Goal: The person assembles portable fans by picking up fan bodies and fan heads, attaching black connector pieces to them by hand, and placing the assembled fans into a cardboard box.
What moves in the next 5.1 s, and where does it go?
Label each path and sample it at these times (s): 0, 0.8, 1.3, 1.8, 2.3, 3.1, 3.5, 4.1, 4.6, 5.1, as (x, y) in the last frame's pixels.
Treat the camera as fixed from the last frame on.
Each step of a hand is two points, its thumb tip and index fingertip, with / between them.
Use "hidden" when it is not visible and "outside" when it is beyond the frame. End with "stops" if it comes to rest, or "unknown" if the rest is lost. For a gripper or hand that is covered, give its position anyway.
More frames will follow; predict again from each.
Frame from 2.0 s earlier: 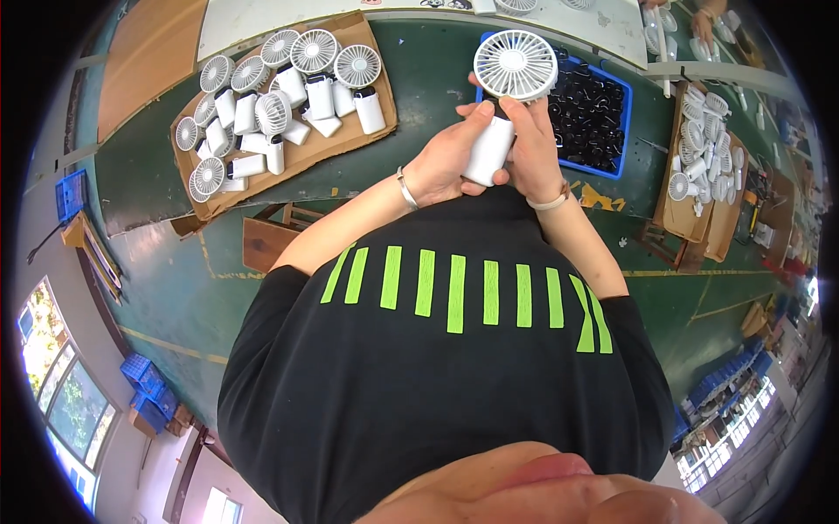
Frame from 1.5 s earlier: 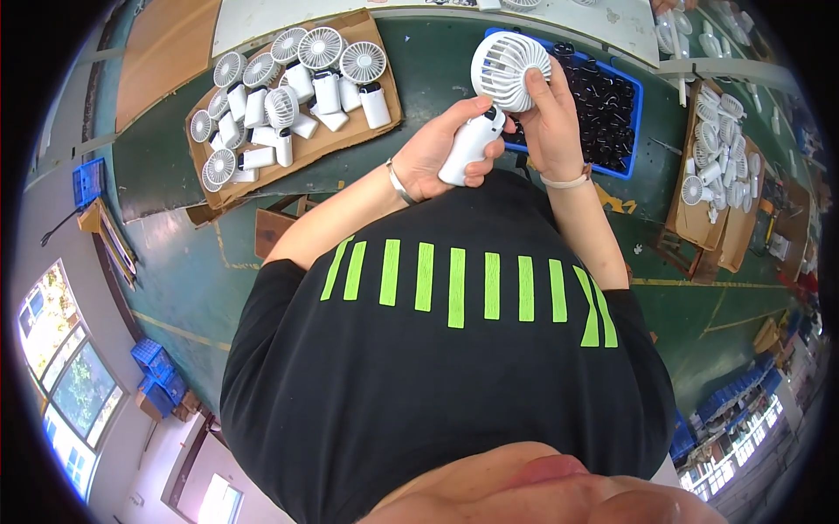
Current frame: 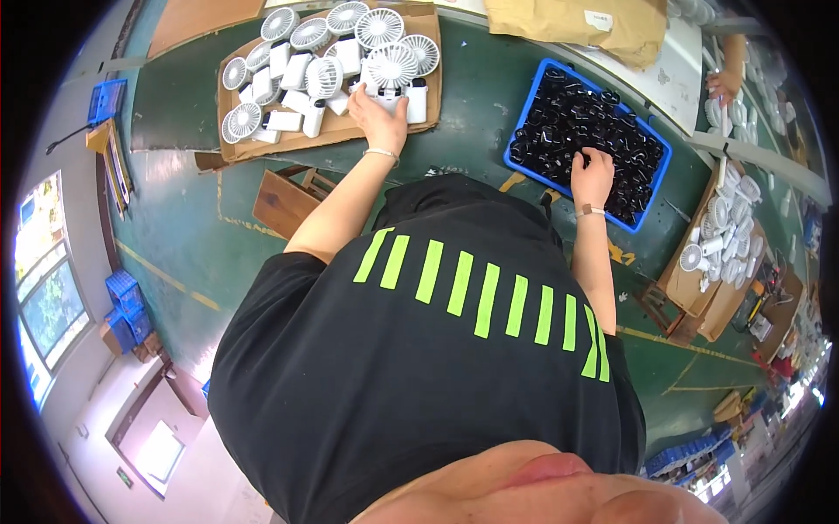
white handheld fan: hidden outside (476, 58) (553, 118) (539, 147) (550, 141) (565, 151) (428, 53) (308, 46) (308, 46)
black connector piece: hidden hidden (623, 133) (603, 66) (565, 167) (559, 172) (563, 168) hidden hidden hidden
left hand: (403, 101)/(361, 85) outside (488, 39)/(506, 60) (559, 177)/(581, 157) (555, 177)/(555, 204) (558, 148)/(571, 191) (548, 153)/(567, 206) (437, 87)/(409, 75) (365, 24)/(329, 22) (567, 6)/outside
right hand: (579, 154)/(586, 149) (620, 145)/(623, 144) (620, 128)/(619, 126) (618, 93)/(618, 69) (583, 185)/(579, 174) (579, 163)/(548, 158) (644, 179)/(626, 122) (572, 139)/(579, 133) (585, 155)/(587, 154) (607, 136)/(607, 136)

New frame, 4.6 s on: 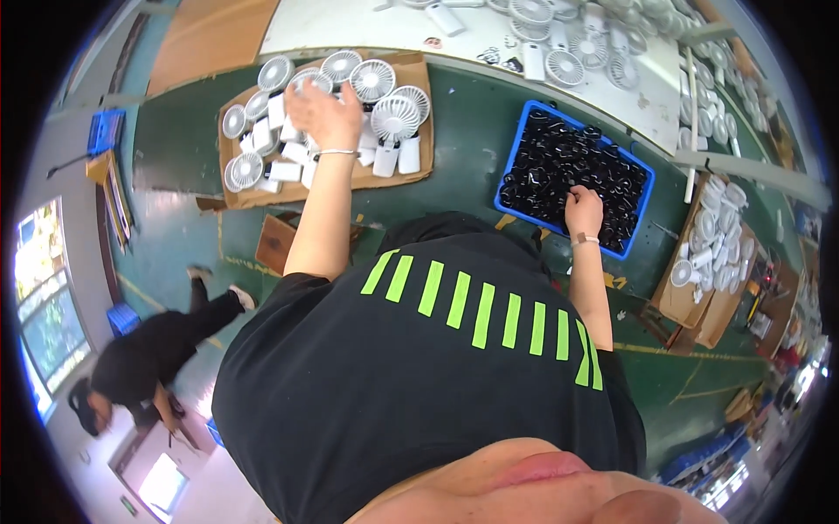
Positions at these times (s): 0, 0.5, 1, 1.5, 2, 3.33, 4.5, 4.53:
white handheld fan: hidden (545, 49) (462, 112) (500, 149) (557, 199) (546, 192) (365, 90) (365, 90)
black connector piece: hidden hidden hidden (598, 178) (590, 150) (538, 203) hidden hidden
left hand: (359, 82)/(325, 80) (548, 43)/(517, 35) (480, 128)/(475, 115) (491, 124)/(509, 158) (546, 260)/(557, 244) (518, 181)/(544, 222) (363, 11)/(360, 13) (368, 9)/(365, 10)
right hand: (571, 193)/(573, 191) (591, 173)/(591, 172) (545, 164)/(553, 163) (598, 177)/(597, 171) (611, 160)/(615, 140) (585, 189)/(587, 155) (573, 190)/(579, 182) (575, 186)/(580, 179)

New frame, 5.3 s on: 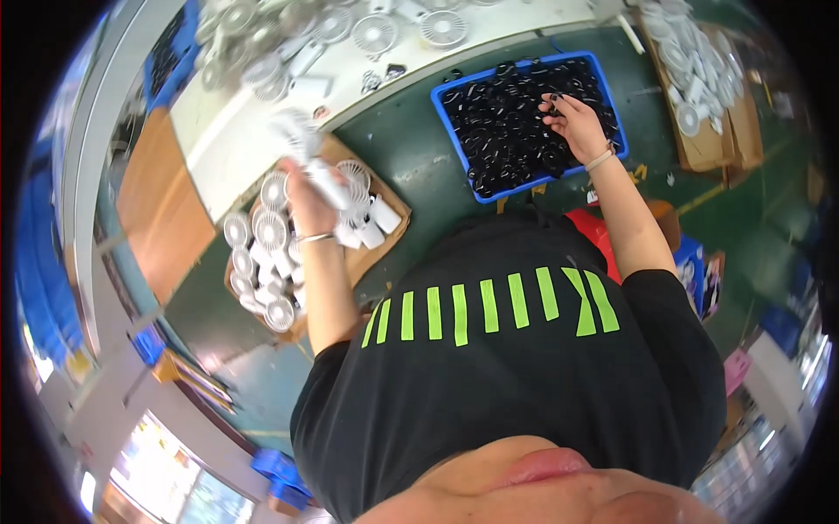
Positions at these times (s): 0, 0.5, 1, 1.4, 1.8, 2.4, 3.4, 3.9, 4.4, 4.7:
white handheld fan: (308, 157) (476, 215) (477, 257) (477, 246) (487, 255) (470, 241) (279, 297) (267, 303) stops
white handheld fan: hidden hidden hidden hidden hidden hidden (282, 159) (289, 117) (332, 127) (429, 192)
black connector piece: (553, 103) (480, 171) (499, 291) (510, 283) (503, 274) (451, 263) hidden hidden hidden hidden
black connector piece: hidden hidden hidden hidden hidden hidden hidden (553, 144) (577, 109) (530, 110)
left hand: (282, 161)/(317, 153) (520, 272)/(517, 236) (507, 300)/(513, 272) (509, 292)/(506, 271) (481, 260)/(515, 256) (441, 259)/(493, 275) (298, 308)/(283, 321) (311, 111)/(299, 115) (331, 118)/(340, 117) (397, 185)/(439, 195)
right hand: (553, 100)/(543, 98) (505, 183)/(485, 155) (521, 286)/(512, 280) (533, 276)/(523, 278) (534, 269)/(524, 264) (513, 239)/(471, 220) (497, 183)/(496, 174) (547, 148)/(552, 141) (584, 102)/(578, 103) (535, 100)/(526, 111)

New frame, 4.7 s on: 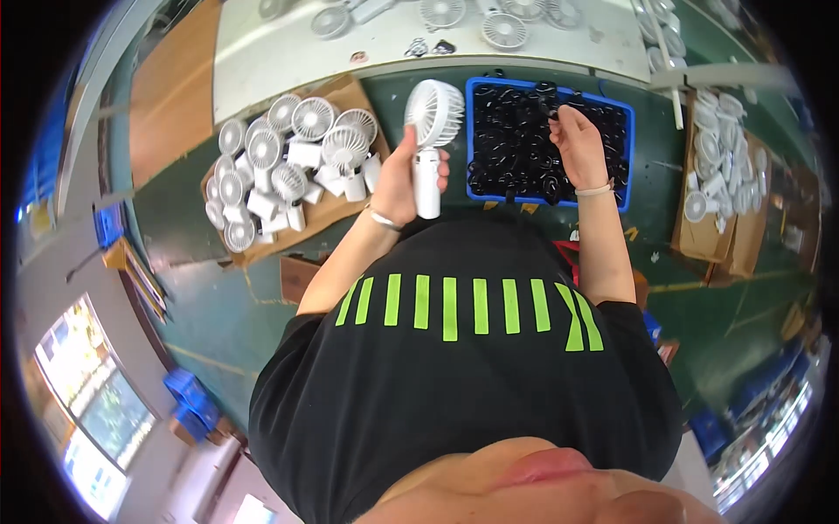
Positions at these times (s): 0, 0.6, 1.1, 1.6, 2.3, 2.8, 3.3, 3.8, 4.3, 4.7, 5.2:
white handheld fan: (431, 141) (460, 157) (452, 165) (453, 173) (441, 180) (475, 194) (431, 211) (292, 195) (305, 193) (316, 193) (328, 192)
white handheld fan: hidden hidden hidden hidden hidden hidden hidden (458, 7) (458, 7) (452, 9) (420, 129)
black connector piece: (554, 117) (453, 101) (490, 192) (487, 199) (467, 211) (471, 205) (419, 227) (295, 210) hidden hidden hidden
left hand: (404, 127)/(438, 153) (501, 221)/(502, 189) (492, 222)/(482, 195) (502, 216)/(481, 181) (485, 221)/(473, 207) (444, 196)/(485, 215) (405, 215)/(448, 232) (308, 205)/(288, 208) (327, 152)/(296, 134) (455, 15)/(418, 14) (393, 113)/(410, 103)
right hand: (562, 110)/(550, 116) (473, 117)/(465, 105) (516, 177)/(498, 168) (506, 189)/(498, 188) (485, 200)/(484, 200) (489, 186)/(456, 169) (454, 183)/(444, 157) (514, 166)/(520, 152) (550, 157)/(551, 150) (577, 142)/(579, 137) (551, 137)/(559, 134)

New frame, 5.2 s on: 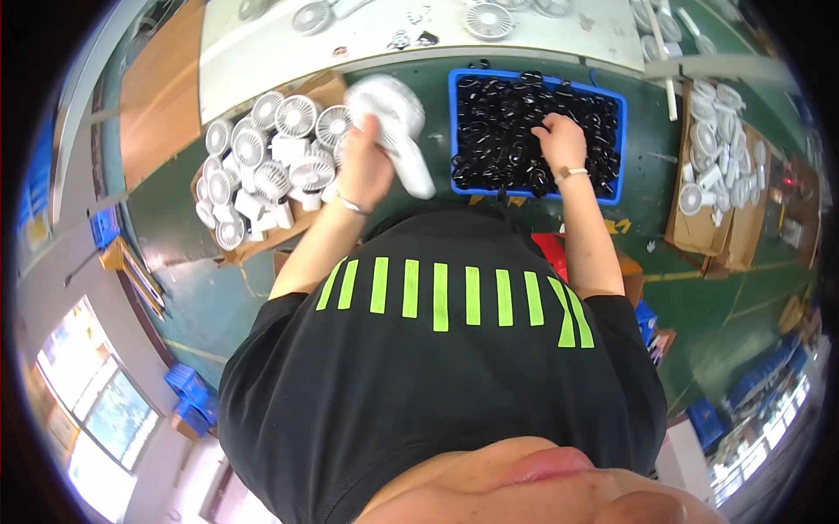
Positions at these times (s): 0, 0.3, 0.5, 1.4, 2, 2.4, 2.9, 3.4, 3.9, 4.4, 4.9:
white handheld fan: (393, 131) (408, 181) (421, 184) (417, 158) (420, 202) (452, 198) (424, 190) (227, 224) (236, 194) stops
white handheld fan: hidden hidden hidden hidden hidden hidden hidden (324, 32) (324, 32) (316, 19) (301, 86)
black connector piece: hidden (537, 133) (523, 130) (494, 169) (424, 227) (432, 228) (413, 232) hidden hidden hidden hidden
left hand: (366, 115)/(385, 103) (392, 189)/(432, 210) (414, 207)/(441, 199) (459, 220)/(451, 198) (404, 216)/(442, 225) (407, 214)/(439, 270) (394, 222)/(433, 231) (238, 233)/(225, 248) (239, 260)/(242, 267) (307, 23)/(289, 42) (303, 111)/(254, 93)
right hand: (537, 130)/(546, 127) (524, 134)/(535, 138) (514, 134)/(522, 128) (511, 175)/(498, 163) (432, 212)/(416, 222) (478, 207)/(443, 166) (437, 170)/(430, 152) (498, 175)/(506, 167) (458, 136)/(464, 131) (514, 154)/(519, 148) (527, 137)/(529, 132)

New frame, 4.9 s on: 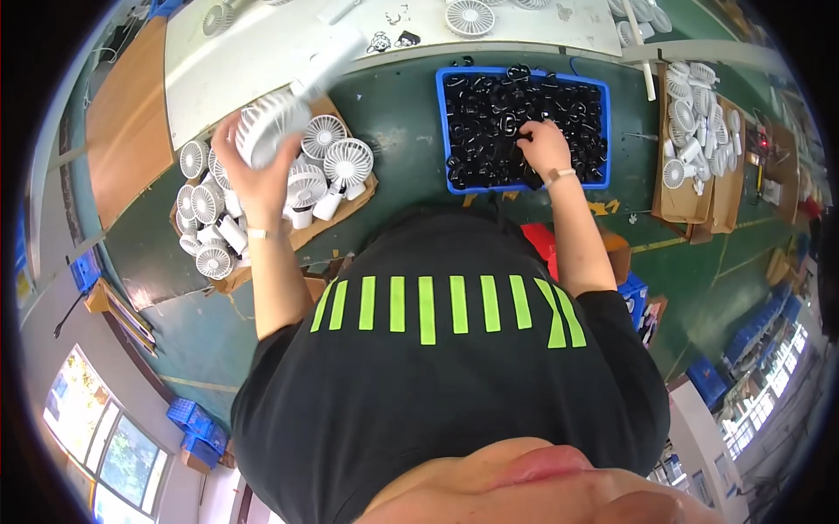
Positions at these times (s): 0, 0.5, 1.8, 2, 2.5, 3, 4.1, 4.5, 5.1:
white handheld fan: (340, 179) (340, 179) (340, 179) (340, 179) (340, 179) (340, 179) (340, 179) (340, 179) (356, 210)
white handheld fan: (303, 196) (303, 196) (303, 196) (303, 196) (303, 196) (303, 196) (303, 196) (303, 196) (323, 221)
white handheld fan: (295, 102) (409, 239) (452, 246) (462, 245) (461, 259) (447, 257) (396, 282) (257, 267) (271, 255)
black connector piece: (522, 134) (530, 120) (467, 254) (466, 245) (455, 267) hidden hidden hidden hidden
shallow cardboard box: (275, 194) (275, 194) (275, 194) (275, 194) (275, 194) (275, 194) (275, 194) (275, 194) (274, 227)
left hand: (297, 130)/(236, 114) (369, 233)/(422, 239) (456, 248)/(479, 254) (449, 238)/(487, 252) (445, 286)/(438, 265) (452, 271)/(434, 225) (377, 288)/(421, 293) (281, 266)/(257, 270) (300, 269)/(282, 283)
right hand: (522, 135)/(524, 130) (526, 122)/(526, 112) (472, 244)/(464, 251) (468, 230)/(449, 237) (492, 253)/(507, 195) (459, 268)/(437, 223) (389, 237)/(368, 226) (328, 151)/(327, 143) (186, 191)/(186, 176)

